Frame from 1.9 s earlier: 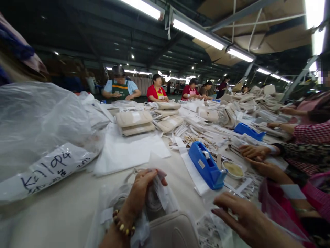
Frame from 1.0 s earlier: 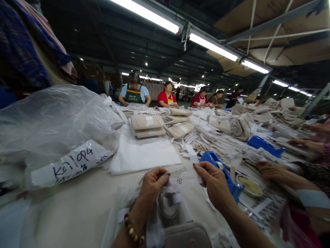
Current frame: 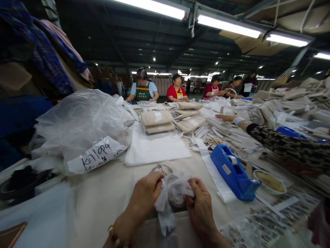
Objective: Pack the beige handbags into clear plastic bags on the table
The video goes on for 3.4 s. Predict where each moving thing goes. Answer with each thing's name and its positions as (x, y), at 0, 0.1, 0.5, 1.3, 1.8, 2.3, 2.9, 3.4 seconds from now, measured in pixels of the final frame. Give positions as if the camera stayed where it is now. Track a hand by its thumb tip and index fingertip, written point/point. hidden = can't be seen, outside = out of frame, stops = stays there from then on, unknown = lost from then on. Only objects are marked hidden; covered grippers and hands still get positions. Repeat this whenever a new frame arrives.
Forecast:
small clear plastic bag: (172, 194) (175, 198) (176, 204) (171, 205) (167, 199) (168, 188) (167, 193) (168, 192)
left hand: (163, 187)/(167, 182) (160, 217)/(174, 196) (158, 209)/(169, 200) (166, 196)/(168, 204) (163, 160)/(163, 165) (164, 166)/(168, 162) (165, 168)/(168, 168) (165, 168)/(168, 167)
right hand: (189, 179)/(190, 185) (191, 179)/(192, 185) (191, 180)/(189, 187) (175, 187)/(175, 182) (184, 184)/(181, 180) (174, 163)/(173, 163) (174, 171)/(172, 168) (176, 172)/(172, 170)

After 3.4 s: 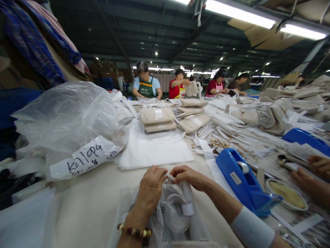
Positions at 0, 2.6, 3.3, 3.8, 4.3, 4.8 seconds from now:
small clear plastic bag: (166, 208) (167, 200) (166, 206) (169, 203) (169, 189) (169, 191)
right hand: (176, 183)/(172, 180) (183, 177)/(183, 194) (289, 192)/(283, 191) (185, 160)/(187, 164) (172, 160)/(170, 163) (168, 157)/(172, 156)

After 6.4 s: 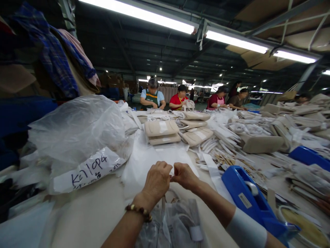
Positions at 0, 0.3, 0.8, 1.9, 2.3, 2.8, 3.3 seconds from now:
large translucent plastic bag: (157, 167) (157, 167) (154, 164) (160, 165) (160, 169) (160, 174) (163, 174)
left hand: (169, 175)/(172, 172) (158, 171)/(162, 171) (122, 170)/(128, 169) (118, 175)/(116, 177) (125, 180)/(124, 191) (128, 174)/(127, 187) (129, 179)/(127, 193)
right hand: (171, 181)/(177, 177) (172, 184)/(178, 178) (176, 173)/(178, 175) (197, 177)/(200, 175) (192, 181)/(198, 194) (194, 185)/(200, 202) (200, 192)/(202, 210)

